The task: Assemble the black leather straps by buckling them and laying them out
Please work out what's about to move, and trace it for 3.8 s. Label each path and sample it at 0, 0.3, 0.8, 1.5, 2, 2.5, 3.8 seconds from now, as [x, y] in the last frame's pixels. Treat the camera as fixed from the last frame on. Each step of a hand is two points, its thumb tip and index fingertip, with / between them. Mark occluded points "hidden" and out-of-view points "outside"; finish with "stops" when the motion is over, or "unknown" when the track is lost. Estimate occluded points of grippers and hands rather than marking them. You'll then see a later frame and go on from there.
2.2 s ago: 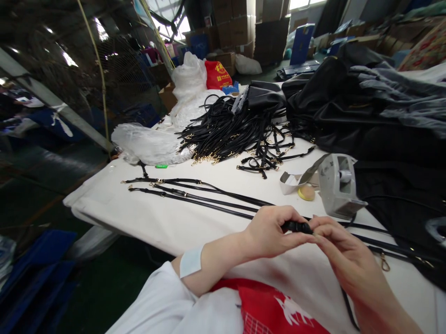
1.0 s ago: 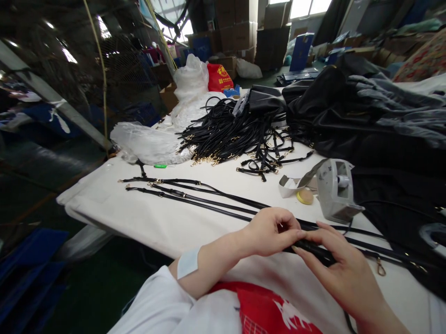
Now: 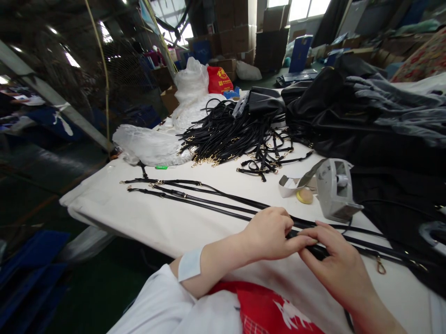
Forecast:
black leather strap with gold buckle: [309, 245] [308, 244] [302, 234] [299, 235] [299, 228] [302, 239] [305, 248]
left hand: [318, 247]/[287, 241] [306, 232]/[287, 239] [309, 260]/[306, 248] [299, 245]/[296, 240] [300, 237]/[294, 228] [312, 257]/[303, 240] [316, 268]/[311, 249]
right hand: [304, 242]/[302, 241] [303, 243]/[305, 240] [318, 242]/[320, 236] [314, 239]/[299, 239] [315, 240]/[313, 248] [310, 244]/[315, 263] [306, 246]/[313, 271]

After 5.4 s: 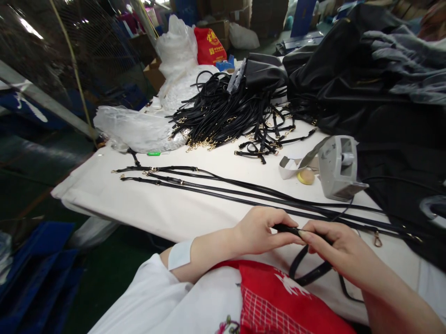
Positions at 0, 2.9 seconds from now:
black leather strap with gold buckle: [293, 230] [225, 185]
left hand: [305, 246]/[296, 230] [251, 178]/[247, 185]
right hand: [300, 233]/[308, 252] [304, 213]/[298, 210]

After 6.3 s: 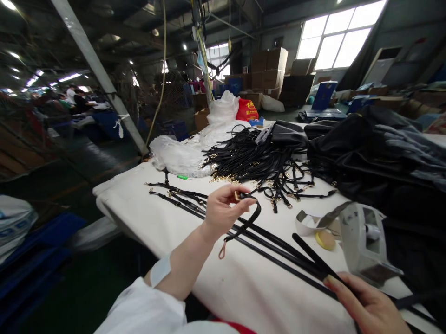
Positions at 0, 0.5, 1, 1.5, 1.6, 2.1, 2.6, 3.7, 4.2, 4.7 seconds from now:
long black leather strap: [317, 261] [323, 263] [331, 265] [314, 257] [316, 259] [332, 289] [382, 307] [374, 301] [372, 302] [372, 305]
short black buckle strap with gold clasp: [251, 217] [269, 264] [299, 242] [296, 236] [298, 239] [313, 273] [329, 286] [320, 277] [322, 276] [324, 282]
left hand: [255, 201]/[248, 192] [283, 241]/[280, 238] [301, 247]/[301, 247] [296, 228]/[310, 240] [297, 227]/[311, 243] [343, 297]/[335, 287] [324, 279]/[340, 282] [326, 283]/[331, 273] [328, 282]/[331, 271] [350, 308]/[339, 288]
right hand: [327, 281]/[324, 282] [331, 283]/[332, 294] [337, 284]/[333, 293] [327, 271]/[316, 280] [327, 271]/[319, 282] [336, 282]/[321, 256] [434, 313]/[381, 294] [375, 295]/[361, 290] [375, 298]/[357, 294] [443, 320]/[402, 286]

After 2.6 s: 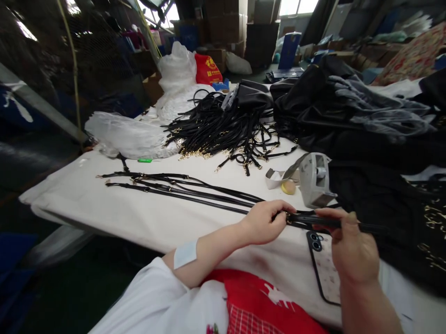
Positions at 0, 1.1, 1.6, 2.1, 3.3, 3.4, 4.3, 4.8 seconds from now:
long black leather strap: [321, 221] [316, 219] [315, 220] [314, 222] [300, 218] stops
left hand: [283, 215]/[295, 214] [285, 218]/[289, 210] [286, 217]/[289, 209] [300, 229]/[294, 218] [302, 225]/[299, 215] [303, 226]/[299, 215] [304, 228]/[298, 218] [307, 230]/[298, 220]
right hand: [350, 214]/[321, 213] [317, 215]/[309, 215] [316, 217]/[306, 218] [354, 216]/[333, 203] [306, 216]/[301, 225] [304, 215]/[299, 226] [303, 218]/[301, 225] [301, 218]/[301, 222]

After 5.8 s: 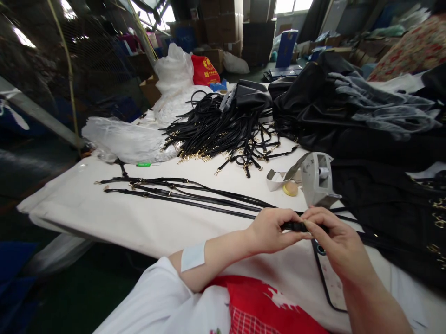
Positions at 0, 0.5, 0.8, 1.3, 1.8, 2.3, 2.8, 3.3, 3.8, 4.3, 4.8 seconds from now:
long black leather strap: [302, 226] [308, 223] [311, 218] [308, 218] [306, 220] [312, 248] [320, 229] [302, 224] [300, 220] [322, 223] [285, 231]
short black buckle strap with gold clasp: [288, 226] [283, 222] [276, 211] [275, 216] [276, 218] [283, 235] [283, 233] [284, 231] [286, 231] [272, 218] [267, 226]
left hand: [313, 239]/[303, 228] [300, 230]/[288, 223] [288, 219]/[276, 216] [290, 222]/[275, 218] [291, 226]/[278, 220] [298, 251]/[289, 239] [296, 234]/[280, 238] [280, 208]/[257, 221] [280, 249]/[285, 242] [277, 228]/[277, 229] [282, 242]/[281, 232]
right hand: [307, 223]/[306, 230] [297, 228]/[289, 220] [320, 231]/[321, 223] [319, 251]/[329, 235] [321, 252]/[330, 235] [295, 250]/[294, 229] [300, 238]/[291, 233] [305, 235]/[307, 228] [318, 235]/[312, 222] [301, 234]/[290, 228] [291, 236]/[287, 243]

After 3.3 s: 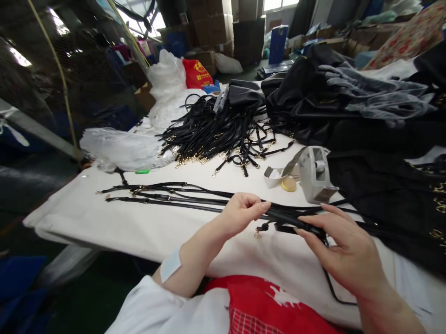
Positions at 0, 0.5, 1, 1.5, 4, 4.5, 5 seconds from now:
long black leather strap: [289, 219] [292, 215] [313, 217] [277, 227] [232, 210] stops
short black buckle strap with gold clasp: [280, 227] [285, 228] [263, 216] [267, 223] [185, 175] [173, 186] [173, 186]
long black leather strap: hidden hidden hidden hidden [217, 160] [227, 157] [254, 171]
left hand: [275, 204]/[253, 219] [279, 245]/[284, 238] [275, 224]/[275, 225] [280, 238]/[279, 228] [169, 162]/[168, 161] [218, 169]/[214, 167] [262, 208]/[254, 210]
right hand: [302, 230]/[303, 222] [315, 229]/[309, 217] [298, 230]/[287, 224] [288, 231]/[286, 238] unknown

